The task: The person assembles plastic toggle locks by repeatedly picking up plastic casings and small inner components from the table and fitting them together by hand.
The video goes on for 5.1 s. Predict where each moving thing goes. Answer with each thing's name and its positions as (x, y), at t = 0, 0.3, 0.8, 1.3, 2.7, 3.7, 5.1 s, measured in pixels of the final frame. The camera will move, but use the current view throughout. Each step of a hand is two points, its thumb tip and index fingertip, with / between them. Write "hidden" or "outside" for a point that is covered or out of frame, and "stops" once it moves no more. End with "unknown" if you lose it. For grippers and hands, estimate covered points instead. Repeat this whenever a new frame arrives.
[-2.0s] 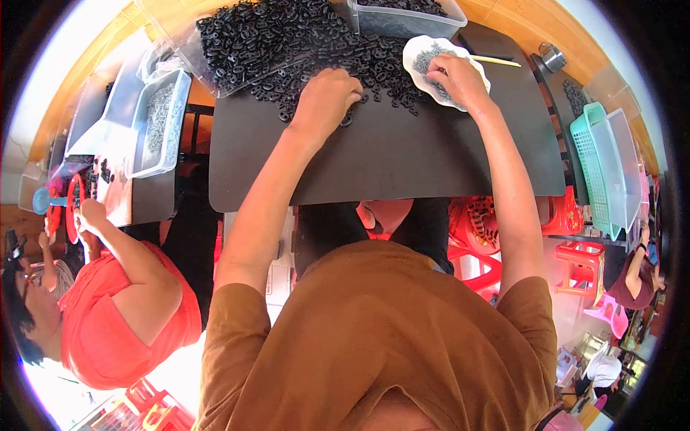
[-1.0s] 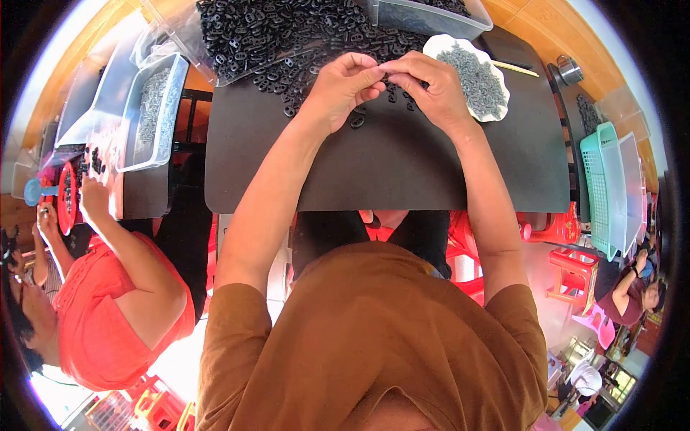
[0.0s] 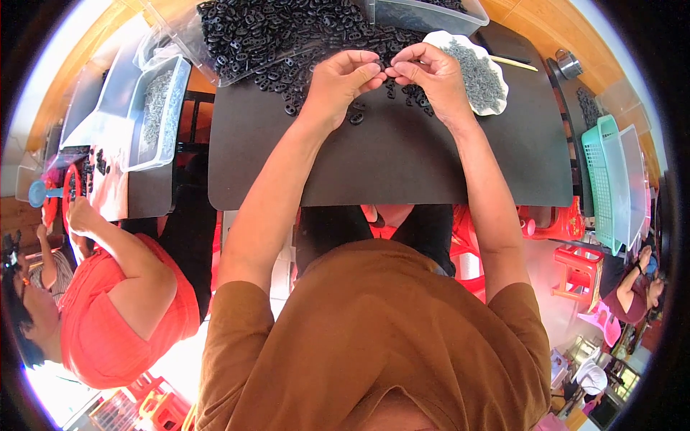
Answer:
black oval toggle casing: (356, 117) (356, 117) (356, 117) (356, 117) (356, 117) (363, 119) (372, 75)
left hand: (374, 64)/(377, 59) (378, 69)/(380, 63) (382, 73)/(381, 65) (384, 75)/(383, 66) (381, 73)/(381, 64) (362, 123)/(365, 112) (366, 79)/(367, 67)
right hand: (399, 64)/(396, 59) (400, 63)/(397, 60) (394, 71)/(394, 67) (392, 72)/(392, 67) (392, 70)/(393, 76) (393, 69)/(392, 68) (384, 76)/(382, 72)

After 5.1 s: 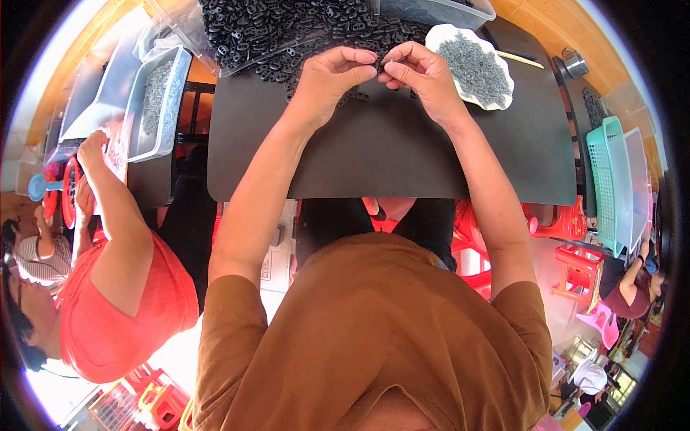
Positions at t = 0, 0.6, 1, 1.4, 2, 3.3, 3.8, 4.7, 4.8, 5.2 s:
black oval toggle casing: (376, 66) (368, 66) (369, 61) (373, 64) (378, 81) (383, 96) (387, 81) hidden hidden hidden
left hand: (370, 69)/(371, 58) (364, 66)/(365, 51) (363, 66)/(365, 52) (367, 69)/(370, 57) (372, 85)/(374, 76) (374, 97)/(378, 92) (373, 88)/(376, 79) (396, 90)/(398, 85) (390, 93)/(393, 89) (384, 94)/(394, 89)
right hand: (388, 67)/(386, 63) (385, 71)/(380, 64) (383, 73)/(381, 67) (379, 79)/(382, 61) (377, 90)/(383, 77) (388, 100)/(389, 94) (395, 86)/(394, 78) (445, 59)/(444, 52) (445, 62)/(446, 54) (457, 64)/(457, 61)

